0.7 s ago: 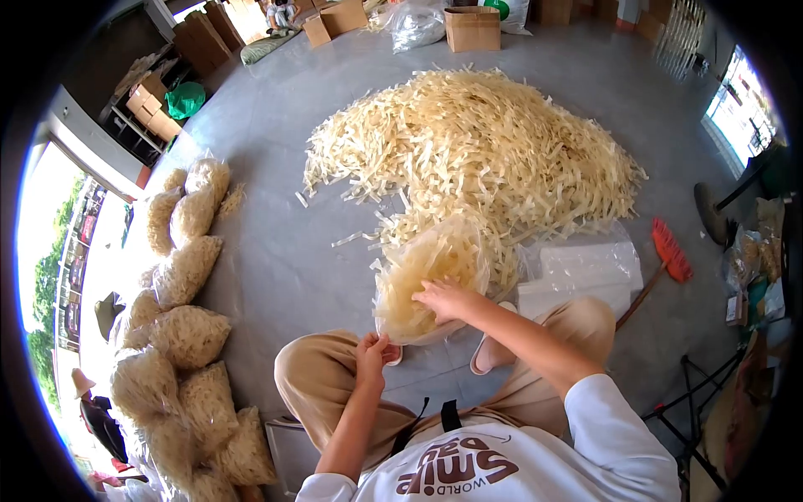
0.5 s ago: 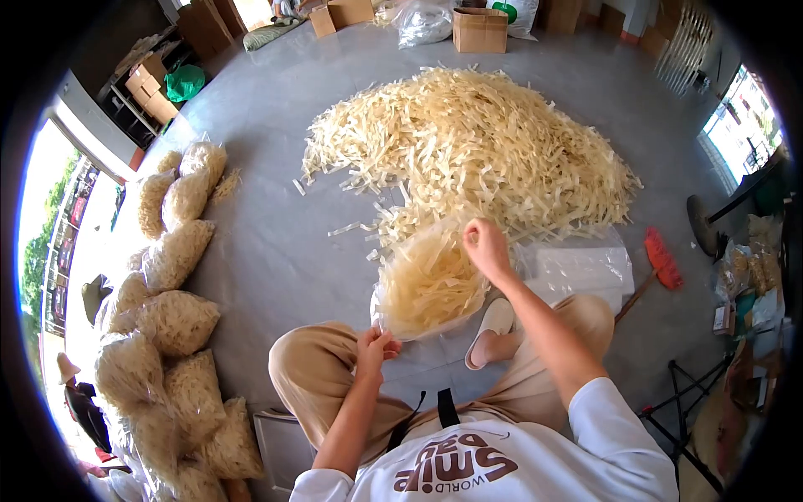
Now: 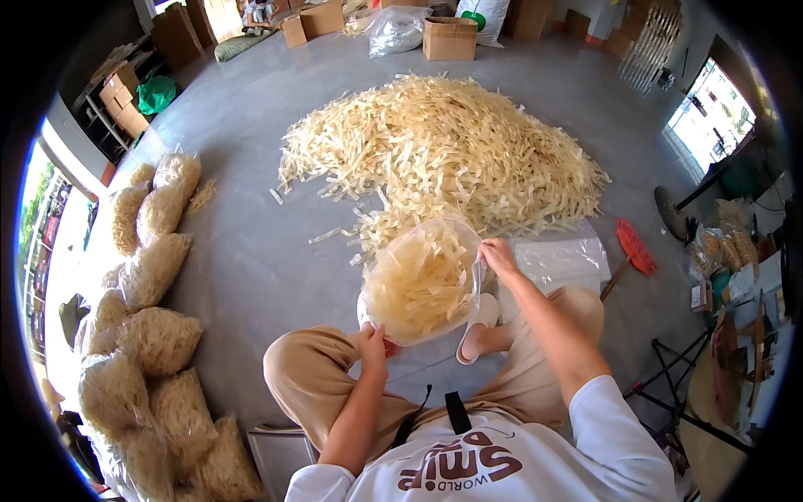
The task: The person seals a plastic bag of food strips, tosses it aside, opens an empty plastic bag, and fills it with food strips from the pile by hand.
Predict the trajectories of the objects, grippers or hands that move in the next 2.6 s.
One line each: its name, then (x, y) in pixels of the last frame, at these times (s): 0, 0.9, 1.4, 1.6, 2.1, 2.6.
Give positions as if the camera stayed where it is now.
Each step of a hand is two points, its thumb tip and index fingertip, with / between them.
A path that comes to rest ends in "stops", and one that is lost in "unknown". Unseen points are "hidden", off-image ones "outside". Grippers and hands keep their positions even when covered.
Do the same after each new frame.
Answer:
clear plastic bag partly filled with food strips: (422, 284) (434, 265) (422, 259) (416, 260) (409, 265) (385, 268)
left hand: (386, 324)/(390, 332) (356, 270)/(351, 291) (311, 248)/(305, 247) (317, 242)/(313, 245) (314, 236)/(319, 243) (280, 244)/(281, 244)
right hand: (480, 247)/(480, 257) (509, 251)/(517, 256) (589, 285)/(586, 286) (565, 333)/(562, 339) (561, 348)/(558, 349) (554, 393)/(551, 393)

